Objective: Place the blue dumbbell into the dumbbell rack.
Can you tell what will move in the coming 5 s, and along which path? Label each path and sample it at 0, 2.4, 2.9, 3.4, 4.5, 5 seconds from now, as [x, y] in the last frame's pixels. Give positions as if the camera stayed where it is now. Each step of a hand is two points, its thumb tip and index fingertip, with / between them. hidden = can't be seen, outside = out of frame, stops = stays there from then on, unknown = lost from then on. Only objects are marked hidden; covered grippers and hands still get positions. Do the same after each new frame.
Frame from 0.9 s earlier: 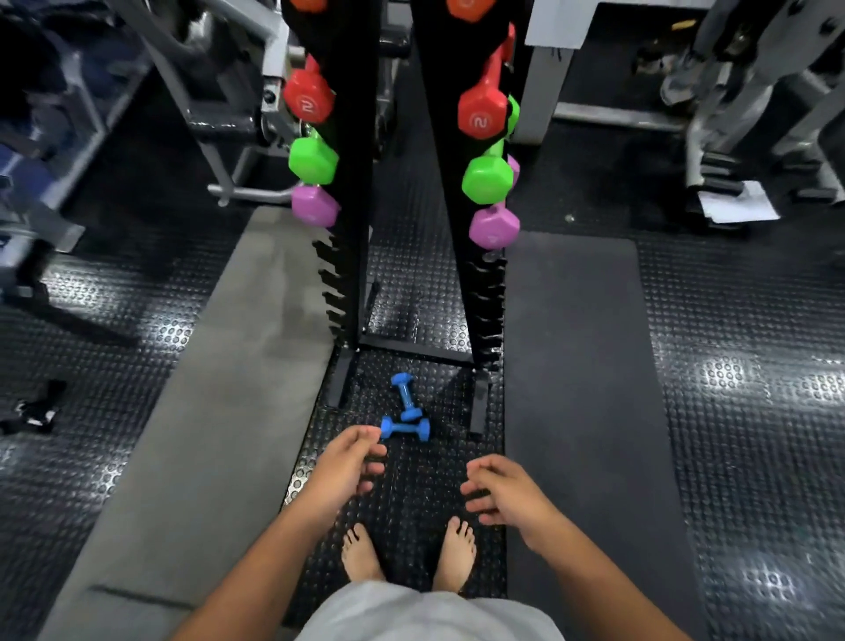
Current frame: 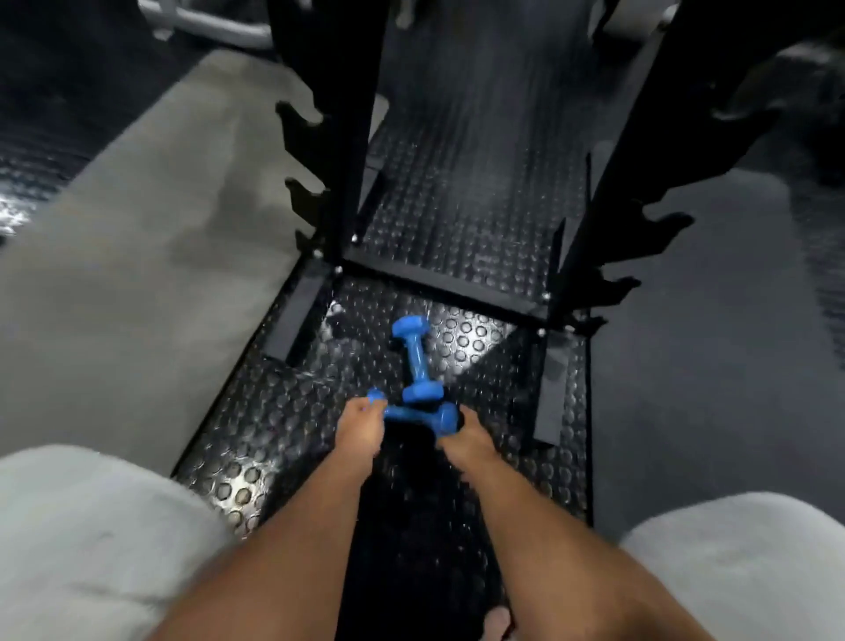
blue dumbbell: [412, 415] [423, 347] [449, 335] [528, 323] hidden outside
left hand: [381, 404]/[385, 417] [405, 262]/[395, 267] [419, 286]/[432, 319] [487, 278]/[486, 319] unknown
right hand: [435, 444]/[456, 415] [411, 363]/[395, 304] [507, 289]/[420, 339] [563, 314]/[543, 293] unknown

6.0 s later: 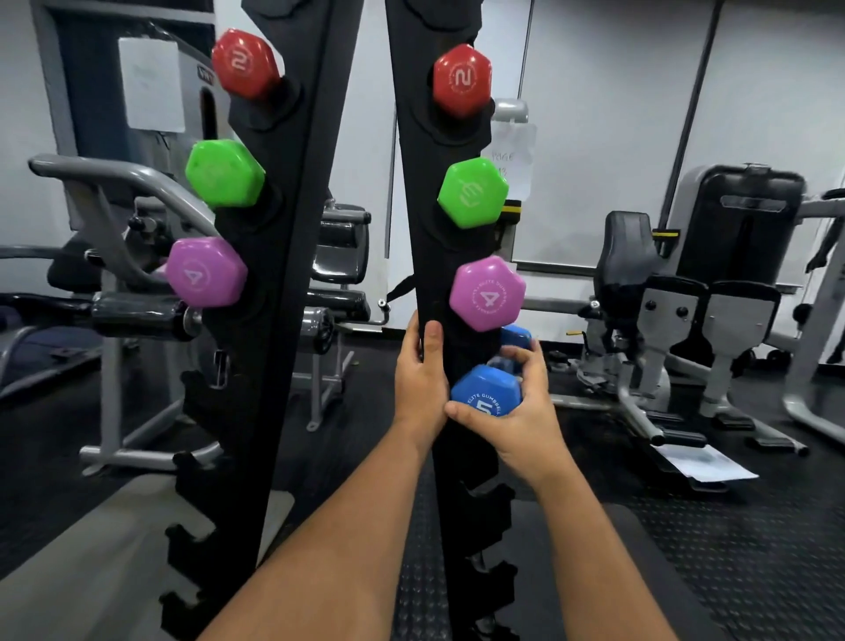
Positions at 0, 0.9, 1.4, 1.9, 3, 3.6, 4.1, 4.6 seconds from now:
blue dumbbell: [494, 379] [480, 395] stops
left hand: [436, 320]/[432, 313] [437, 321]/[428, 310] [439, 323]/[429, 310] [438, 324]/[430, 313] [437, 326]/[433, 317] outside/[371, 625] outside outside
right hand: [443, 416]/[498, 342] [449, 410]/[457, 378] [438, 408]/[466, 399] [454, 381]/[467, 372] [435, 323]/[509, 226] outside outside outside

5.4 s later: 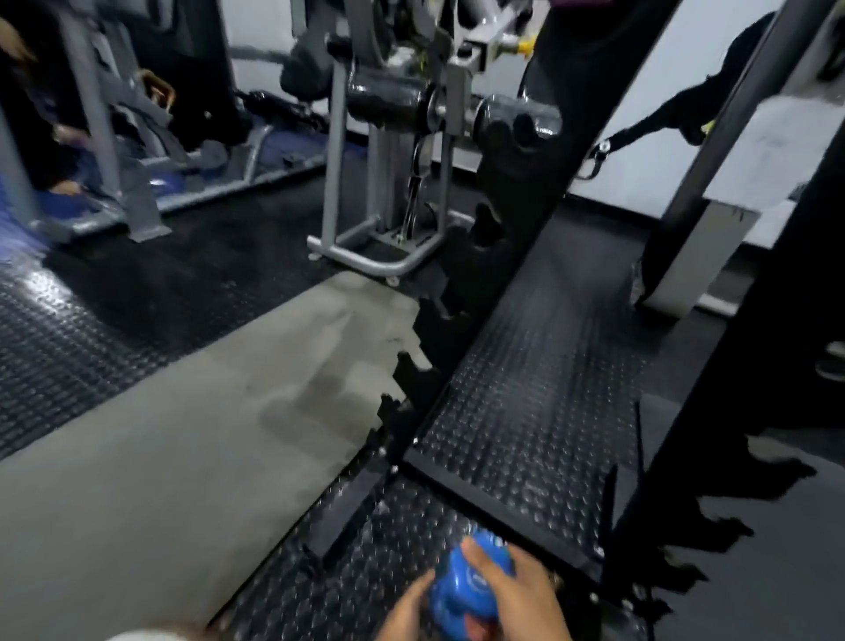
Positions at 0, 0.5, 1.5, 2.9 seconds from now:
blue dumbbell: [467, 584] [432, 294] outside outside
right hand: [448, 553]/[459, 563] [466, 262]/[461, 313] outside/[486, 5] [547, 145]/[491, 178]

